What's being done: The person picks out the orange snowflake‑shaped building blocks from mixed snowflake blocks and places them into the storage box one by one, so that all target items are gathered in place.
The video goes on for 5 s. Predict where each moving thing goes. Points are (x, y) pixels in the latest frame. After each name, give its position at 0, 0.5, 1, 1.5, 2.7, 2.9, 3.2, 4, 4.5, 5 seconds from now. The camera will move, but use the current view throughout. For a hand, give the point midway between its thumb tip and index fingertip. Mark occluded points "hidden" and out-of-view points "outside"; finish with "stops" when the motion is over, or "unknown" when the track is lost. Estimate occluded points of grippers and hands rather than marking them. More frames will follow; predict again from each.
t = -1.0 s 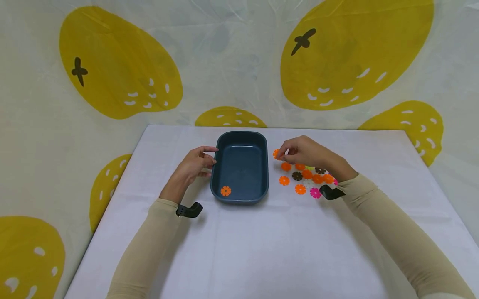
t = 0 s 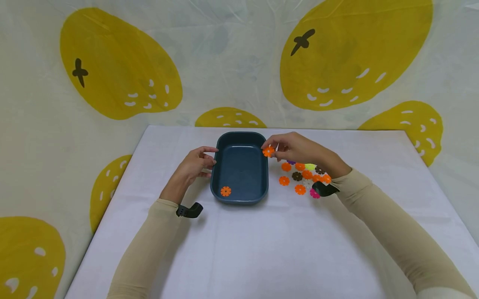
orange snowflake block: (269, 151) (263, 153) (257, 154) (245, 158) (230, 173) (229, 176) (230, 177) (228, 182) stops
right hand: (273, 153) (268, 154) (261, 154) (248, 158) (233, 169) (232, 172) (233, 174) (235, 174) (242, 170) (253, 165)

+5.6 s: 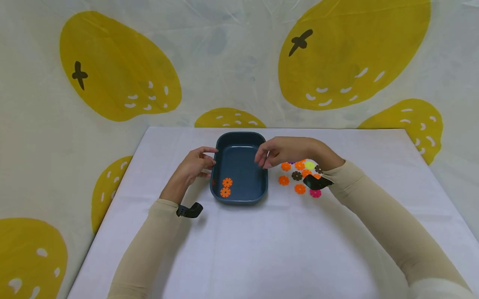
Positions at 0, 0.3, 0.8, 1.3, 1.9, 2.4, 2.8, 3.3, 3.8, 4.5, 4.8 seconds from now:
right hand: (266, 166) (273, 166) (284, 171) (289, 174) (290, 180) (290, 181) (289, 181) (289, 182) (287, 183) (288, 177) (290, 178)

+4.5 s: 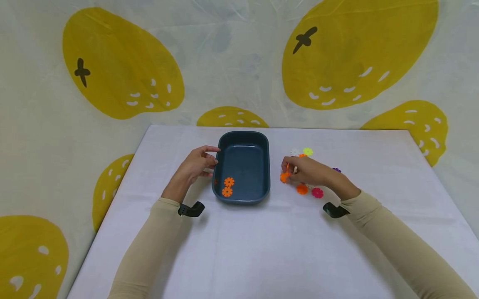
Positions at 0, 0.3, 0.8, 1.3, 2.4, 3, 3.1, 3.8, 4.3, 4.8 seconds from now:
orange snowflake block: (285, 177) (286, 176) (286, 177) (287, 174) (283, 159) (276, 158) (274, 158) (265, 159) (257, 159) (249, 160)
right hand: (291, 177) (292, 178) (293, 178) (293, 176) (288, 161) (282, 161) (280, 160) (270, 160) (263, 161) (255, 161)

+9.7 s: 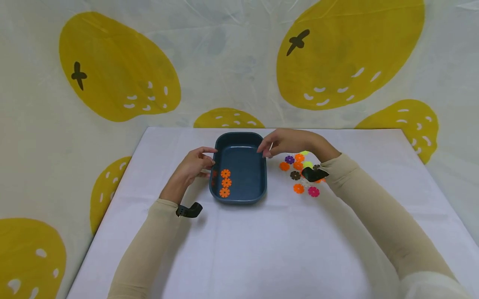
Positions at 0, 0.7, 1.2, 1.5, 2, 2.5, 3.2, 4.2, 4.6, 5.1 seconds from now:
right hand: (268, 155) (281, 160) (287, 164) (289, 164) stops

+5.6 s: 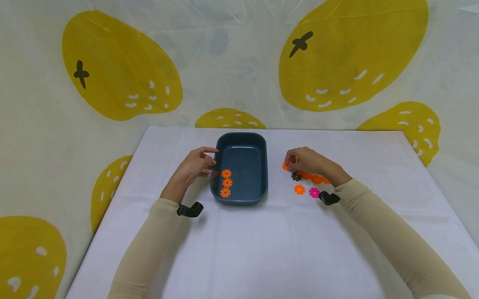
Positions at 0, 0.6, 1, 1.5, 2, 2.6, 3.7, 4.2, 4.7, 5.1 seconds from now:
orange snowflake block: (287, 166) (286, 166) (286, 165) (287, 164) (285, 158) (281, 152) (265, 149) (256, 152) (249, 155) (244, 156)
right hand: (293, 169) (293, 168) (293, 168) (292, 166) (291, 160) (287, 154) (271, 151) (261, 152) (253, 156) (248, 157)

